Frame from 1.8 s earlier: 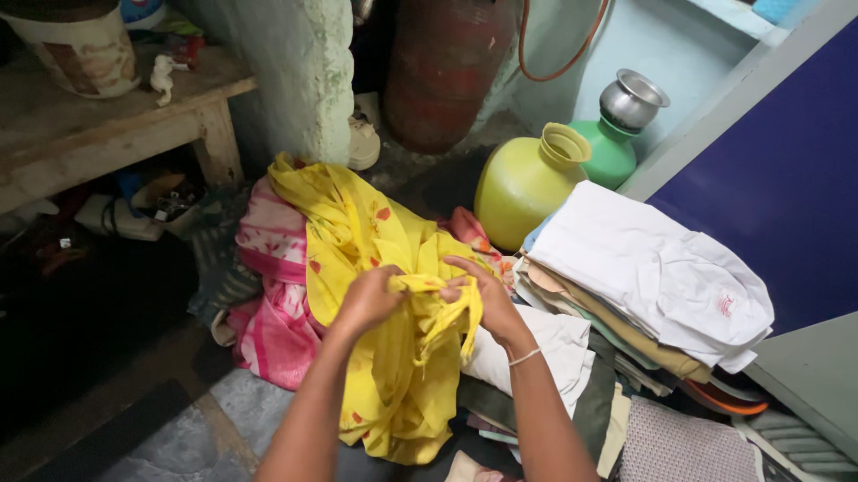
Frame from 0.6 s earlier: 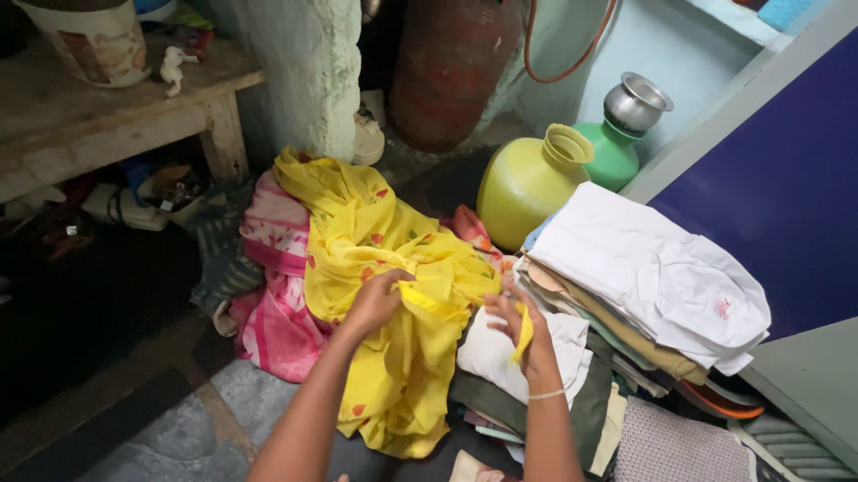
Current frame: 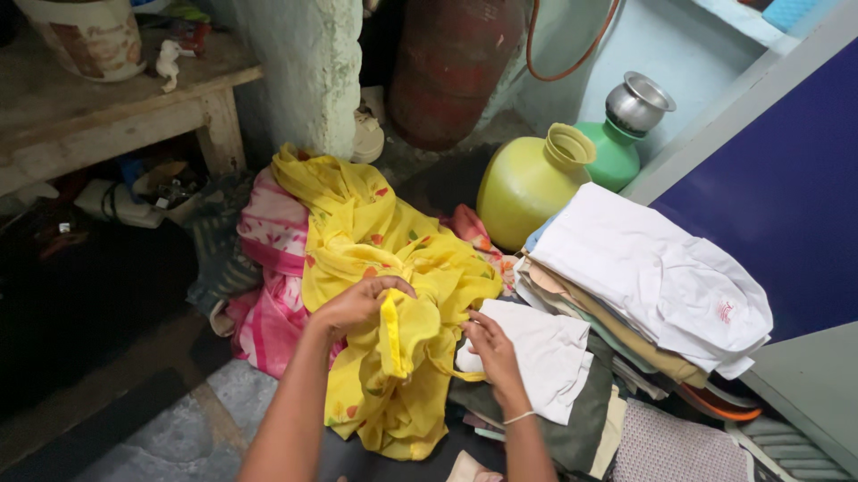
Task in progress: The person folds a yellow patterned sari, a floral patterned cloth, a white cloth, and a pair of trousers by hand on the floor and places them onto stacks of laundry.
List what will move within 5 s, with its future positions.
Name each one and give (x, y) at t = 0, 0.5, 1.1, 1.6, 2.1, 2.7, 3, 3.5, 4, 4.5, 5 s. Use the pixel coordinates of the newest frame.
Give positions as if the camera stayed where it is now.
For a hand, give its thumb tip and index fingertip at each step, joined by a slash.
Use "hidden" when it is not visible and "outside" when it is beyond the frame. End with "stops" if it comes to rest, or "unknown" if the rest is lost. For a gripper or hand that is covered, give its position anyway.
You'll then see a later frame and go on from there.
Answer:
yellow patterned sari: (389, 295) (390, 294) (399, 299) (399, 300) (395, 296) (393, 301) (406, 298) (414, 299) (402, 293) (428, 292) (417, 298)
left hand: (396, 306)/(414, 298) (417, 303)/(430, 294) (360, 266)/(363, 256) (376, 287)/(367, 288) (375, 289)/(358, 302) (380, 299)/(362, 303) (397, 295)/(396, 290) (413, 284)/(416, 276) (396, 282)/(405, 271) stops
right hand: (473, 329)/(473, 315) (451, 340)/(460, 315) (561, 336)/(552, 324) (505, 364)/(524, 348) (406, 308)/(425, 275) (433, 265)/(435, 265) (479, 309)/(481, 311) (480, 299)/(478, 300) (410, 321)/(407, 304) (576, 274)/(567, 267) (530, 316)/(522, 310)

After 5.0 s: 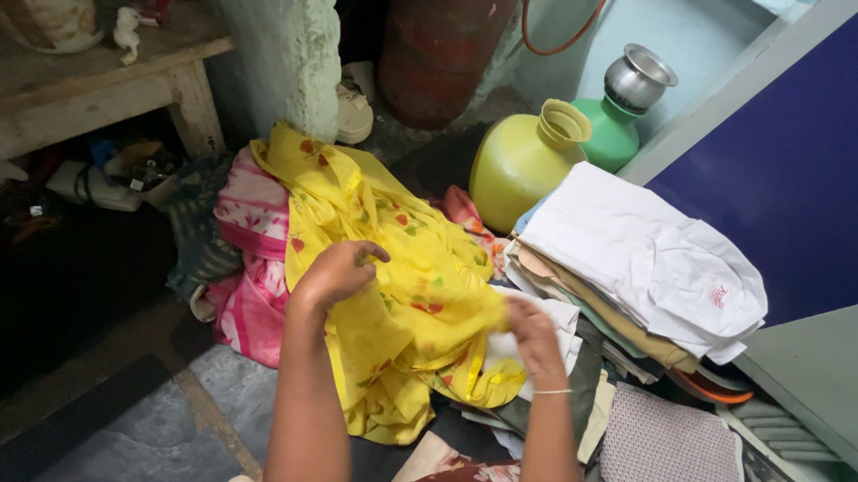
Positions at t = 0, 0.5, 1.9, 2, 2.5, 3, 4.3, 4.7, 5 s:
yellow patterned sari: (395, 288) (401, 291) (389, 303) (397, 311) (416, 305) (409, 306) (413, 327) (439, 328) (460, 343)
left hand: (368, 271)/(385, 258) (368, 269)/(385, 259) (360, 332)/(364, 308) (337, 330)/(340, 307) (384, 279)/(388, 261) (410, 327)/(400, 309) (430, 307)/(437, 289) (363, 343)/(359, 332) (308, 341)/(301, 340)
right hand: (516, 306)/(507, 299) (544, 329)/(582, 323) (607, 307)/(599, 322) (673, 321)/(673, 315) (564, 317)/(561, 305) (524, 319)/(520, 304) (467, 322)/(456, 308) (627, 313)/(621, 307) (752, 342)/(740, 331)

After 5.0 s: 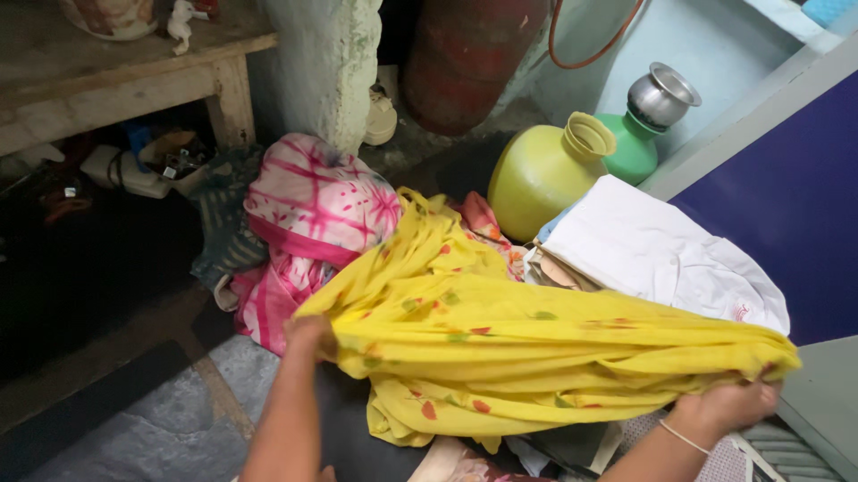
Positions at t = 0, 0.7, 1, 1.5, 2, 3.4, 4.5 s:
yellow patterned sari: (483, 341) (480, 318) (461, 314) (404, 292) (369, 308) (416, 321) (396, 321)
left hand: (329, 333)/(322, 332) (280, 235)/(279, 215) (262, 250)/(257, 242) (273, 207)/(272, 187) (302, 233)/(317, 210) (252, 298)/(246, 295) (471, 396)/(456, 338)
right hand: (773, 351)/(761, 341) (710, 346)/(710, 338) (679, 340)/(677, 331) (470, 321)/(471, 297) (392, 295)/(396, 293) (755, 249)/(743, 245) (581, 180)/(572, 187)

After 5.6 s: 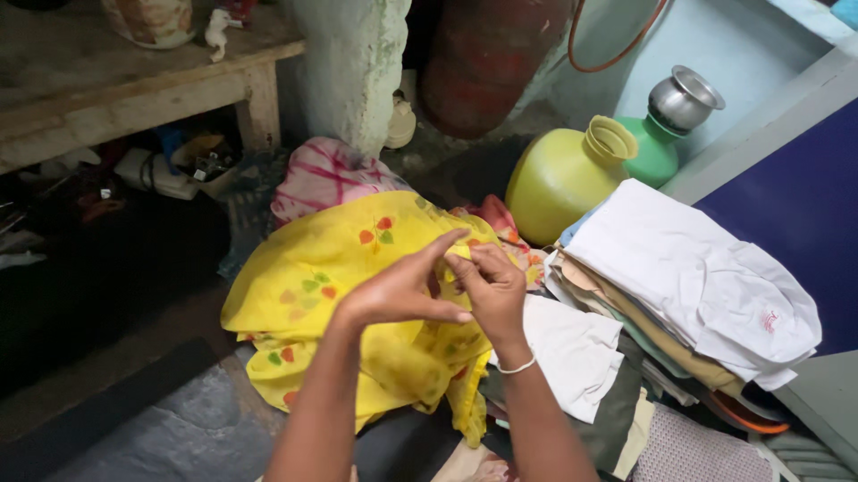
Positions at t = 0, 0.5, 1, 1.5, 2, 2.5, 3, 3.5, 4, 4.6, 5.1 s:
yellow patterned sari: (365, 301) (380, 311) (376, 315) (375, 320) (368, 321) (372, 316) (374, 306) (361, 288) (395, 309) (353, 266) (151, 217)
left hand: (460, 310)/(459, 233) (406, 224)/(398, 212) (388, 218)/(389, 207) (392, 219)/(382, 208) (404, 229)/(398, 222) (434, 321)/(427, 268) (417, 285)/(430, 260) (263, 185)/(271, 176) (424, 299)/(417, 254) (334, 223)/(326, 195) (204, 227)/(192, 214)
right hand: (458, 260)/(460, 262) (407, 360)/(399, 356) (390, 429)/(391, 415) (457, 352)/(460, 345) (434, 368)/(440, 354) (456, 323)/(449, 311) (384, 353)/(407, 303) (417, 367)/(417, 350) (433, 296)/(429, 272) (386, 322)/(403, 292) (292, 323)/(310, 299)

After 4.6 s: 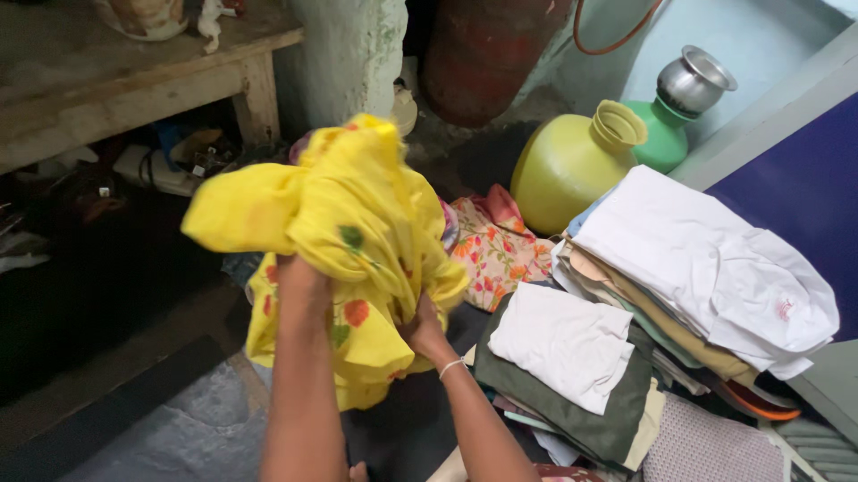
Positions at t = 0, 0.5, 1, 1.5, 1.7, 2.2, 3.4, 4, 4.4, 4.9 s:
yellow patterned sari: (351, 261) (139, 215) (200, 288) (228, 285) stops
pink and white tie-dye cloth: (446, 225) (446, 225) (446, 225) (446, 225) (446, 225) (389, 211) (399, 299) stops
cream and orange floral cloth: (493, 250) (493, 250) (493, 250) (493, 250) (493, 250) (493, 250) (522, 209) (494, 219) (466, 158) (308, 220)
left hand: (328, 217)/(319, 188) (194, 225)/(182, 211) (229, 243)/(220, 246) (355, 250)/(296, 247) (419, 261)/(397, 225) (441, 262)/(435, 224) (491, 267)/(480, 268) (452, 246)/(448, 243) (431, 162)/(428, 160) (291, 260)/(282, 282)
right hand: (387, 316)/(404, 285) (292, 319)/(310, 294) (451, 311)/(462, 294) (542, 322)/(564, 305) stops

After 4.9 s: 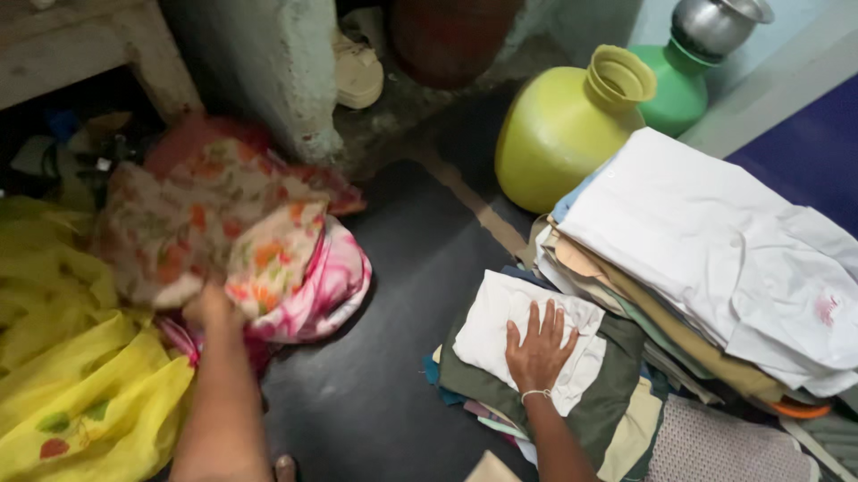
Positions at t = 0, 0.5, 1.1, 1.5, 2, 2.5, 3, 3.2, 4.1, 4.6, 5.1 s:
cream and orange floral cloth: (214, 221) (256, 240) stops
stack of folded trousers topped with white cloth: (536, 361) (536, 361) (536, 361) (527, 375) (459, 318) (393, 230) stops
stack of folded cloths with pink checked top: (731, 445) (731, 445) (731, 445) (731, 445) (731, 445) (731, 445) (731, 445) (722, 481) (632, 438) (541, 384) (530, 385)
left hand: (218, 264)/(212, 289) (345, 298)/(295, 294) (419, 391)/(361, 334) (419, 394)/(363, 338) (417, 395)/(359, 339) (416, 394)/(359, 336) (416, 394)/(358, 339) (417, 394)/(358, 339) (417, 391)/(359, 335) (404, 394)/(357, 336) (405, 404)/(364, 338)
right hand: (513, 323)/(536, 303) (512, 324)/(537, 305) (584, 318)/(582, 312) (642, 396)/(635, 398) (551, 360)/(563, 357) (462, 269)/(480, 276) (540, 343)/(542, 353) (593, 402)/(639, 420) (522, 371)/(541, 366) (441, 335)/(443, 326) (596, 404)/(627, 393)

